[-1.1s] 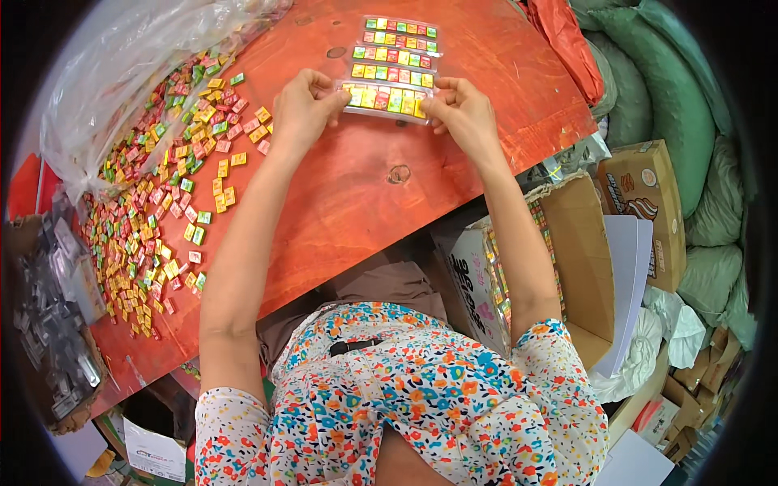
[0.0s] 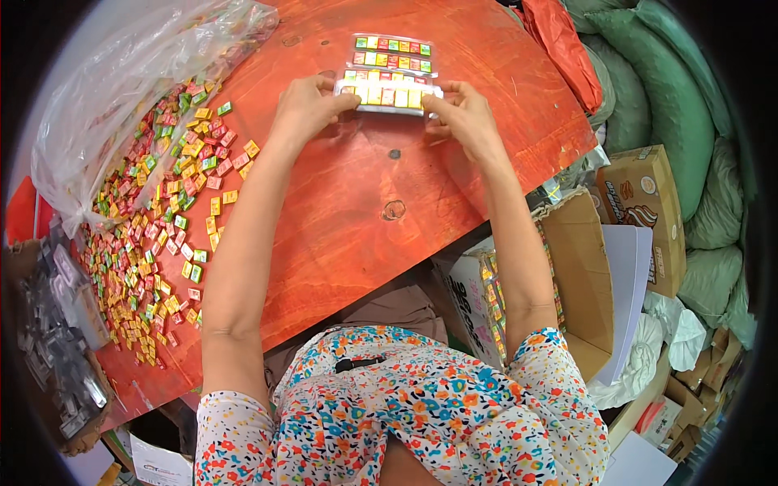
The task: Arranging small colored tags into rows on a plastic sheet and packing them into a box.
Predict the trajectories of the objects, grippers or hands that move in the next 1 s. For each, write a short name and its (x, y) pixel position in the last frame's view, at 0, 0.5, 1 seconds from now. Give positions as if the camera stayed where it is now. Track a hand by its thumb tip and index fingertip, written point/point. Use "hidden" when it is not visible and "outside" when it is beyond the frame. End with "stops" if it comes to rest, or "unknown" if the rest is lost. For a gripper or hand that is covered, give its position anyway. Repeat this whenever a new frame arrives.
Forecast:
clear plastic trays of colored tags: (388, 97) (381, 85) (498, 181)
left hand: (355, 99)/(334, 91) (333, 77)/(329, 83) (469, 157)/(467, 153)
right hand: (420, 99)/(435, 88) (402, 90)/(401, 99) (533, 196)/(523, 177)

